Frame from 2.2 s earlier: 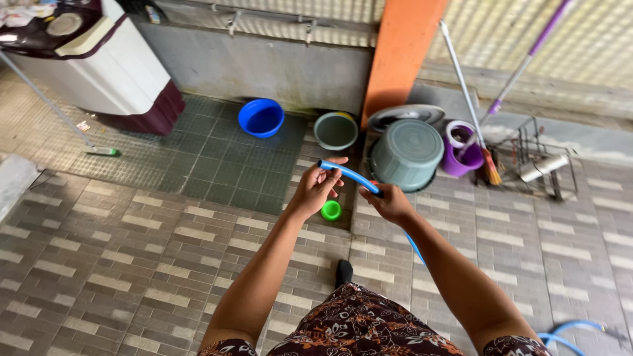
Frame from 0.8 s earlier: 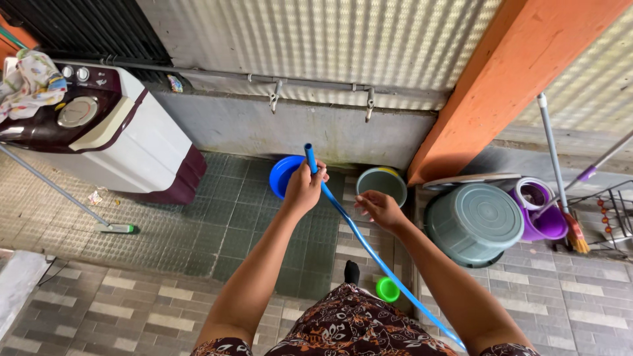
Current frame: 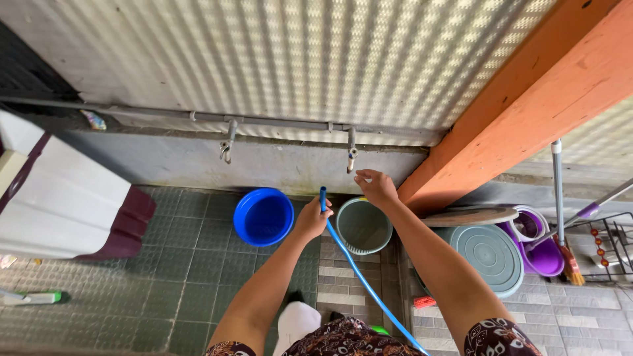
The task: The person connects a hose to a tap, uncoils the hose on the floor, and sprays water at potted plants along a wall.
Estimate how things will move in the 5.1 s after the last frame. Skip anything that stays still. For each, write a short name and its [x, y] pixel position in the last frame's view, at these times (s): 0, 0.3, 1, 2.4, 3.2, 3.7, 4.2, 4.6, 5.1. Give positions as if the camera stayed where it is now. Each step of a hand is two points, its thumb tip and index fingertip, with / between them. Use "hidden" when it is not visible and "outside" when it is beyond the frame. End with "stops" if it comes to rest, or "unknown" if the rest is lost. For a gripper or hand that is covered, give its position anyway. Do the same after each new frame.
blue garden hose with black nozzle: [358, 274] [376, 280] [376, 295] [376, 277] [375, 276] [377, 253] [372, 261] [370, 270] [367, 273]
left hand: [331, 211]/[328, 205] [347, 222]/[343, 218] [346, 231]/[343, 228] [352, 211]/[350, 212] [353, 196]/[349, 204] [361, 194]/[358, 198] [355, 200]/[349, 212] [352, 200]/[349, 207] [351, 206]/[345, 213]
right hand: [356, 178]/[358, 173] [363, 186]/[372, 171] [360, 190]/[363, 188] [350, 166]/[366, 152] [351, 168]/[360, 150] [353, 168]/[360, 151] [349, 174]/[354, 155] [346, 173]/[353, 155] [344, 178]/[350, 159]

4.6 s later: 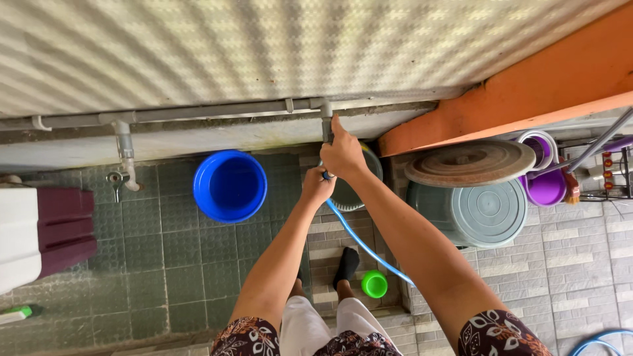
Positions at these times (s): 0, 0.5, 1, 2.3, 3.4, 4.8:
blue garden hose with black nozzle: [358, 240] [354, 241] [359, 208] outside stops
left hand: [337, 168]/[333, 175] [336, 175]/[328, 182] [342, 183]/[334, 172] outside outside outside
right hand: [330, 147]/[339, 114] [328, 155]/[334, 121] [332, 166]/[344, 148] outside outside outside

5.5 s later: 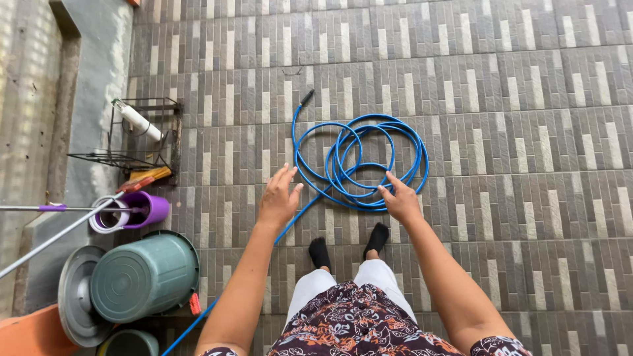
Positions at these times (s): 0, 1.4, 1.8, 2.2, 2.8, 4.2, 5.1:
blue garden hose with black nozzle: [346, 176] [394, 143] [368, 142] [337, 175] [352, 193] [390, 324] [474, 349]
left hand: [300, 186]/[295, 168] [361, 163]/[357, 155] [357, 159]/[362, 147] [347, 143]/[346, 131] [295, 167]/[302, 165] [351, 294]/[351, 277] [427, 307]/[392, 271]
right hand: [380, 188]/[389, 173] [381, 153]/[381, 150] [367, 143]/[366, 137] [323, 152]/[322, 136] [411, 138]/[407, 129] [475, 295]/[472, 294] outside

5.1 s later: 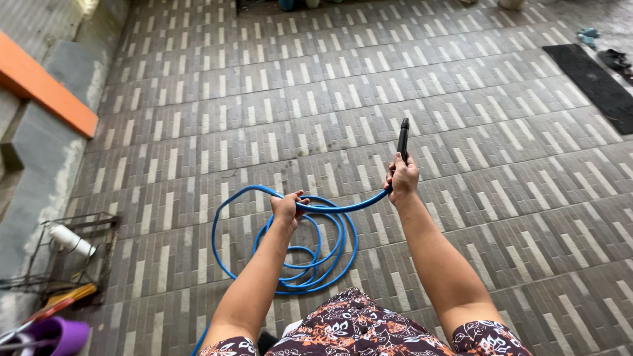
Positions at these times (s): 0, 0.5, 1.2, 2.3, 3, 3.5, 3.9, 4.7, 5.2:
blue garden hose with black nozzle: [326, 210] [338, 207] [346, 209] [469, 198] [494, 175] [533, 155] [580, 145] [593, 96] [605, 74]
left hand: [298, 199]/[280, 193] [313, 195]/[293, 188] [306, 192]/[303, 193] [416, 142]/[410, 144] [492, 102]/[491, 94] [528, 80]/[526, 71] [571, 72]/[567, 63] [600, 27]/[599, 22] [602, 8]/[597, 3]
right hand: [399, 153]/[396, 156] [420, 159]/[417, 156] [446, 167]/[445, 166] [559, 161]/[557, 164] [576, 142]/[571, 145] [603, 112]/[598, 121] outside outside outside

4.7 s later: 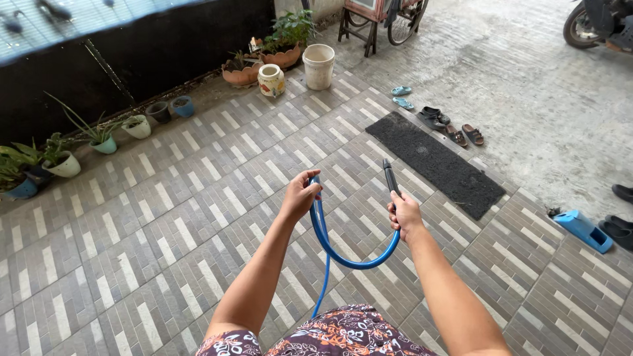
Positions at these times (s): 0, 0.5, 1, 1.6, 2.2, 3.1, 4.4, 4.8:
blue garden hose with black nozzle: [346, 263] [358, 212] [383, 176] [376, 136] [357, 107] [352, 83] [332, 54] [323, 43]
left hand: [316, 186]/[318, 172] [320, 148]/[318, 138] [339, 123]/[334, 114] [342, 84]/[339, 79] [332, 58]/[331, 53] [321, 46]/[315, 43] [306, 12]/[305, 11] [291, 30]/[293, 28]
right hand: [393, 193]/[390, 197] [390, 151]/[389, 156] [399, 117]/[399, 121] [398, 91]/[396, 92] [384, 74]/[381, 77] [367, 53]/[367, 56] [350, 43]/[351, 47] [343, 27]/[337, 36]

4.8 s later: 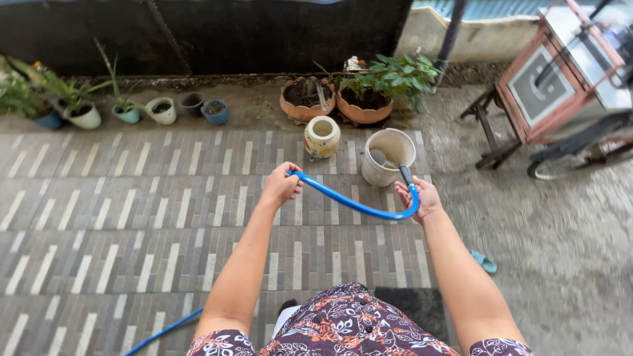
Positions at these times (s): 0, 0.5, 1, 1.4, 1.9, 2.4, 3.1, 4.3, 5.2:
blue garden hose with black nozzle: [351, 204] [333, 183] [307, 180] [305, 187] [294, 207] [280, 227] [211, 249] [61, 330] outside
left hand: [293, 178]/[300, 172] [303, 189]/[296, 187] [287, 202]/[273, 203] [277, 215]/[265, 212] [249, 223]/[239, 218] [252, 198]/[243, 191] [215, 166]/[200, 166] [78, 240]/[78, 240] [2, 195]/outside
right hand: [414, 175]/[398, 183] [382, 121]/[363, 135] [347, 129]/[343, 131] [360, 124]/[352, 126] [329, 137]/[330, 141] [260, 150]/[262, 153] [191, 149]/[192, 150] [58, 241]/[61, 242] outside

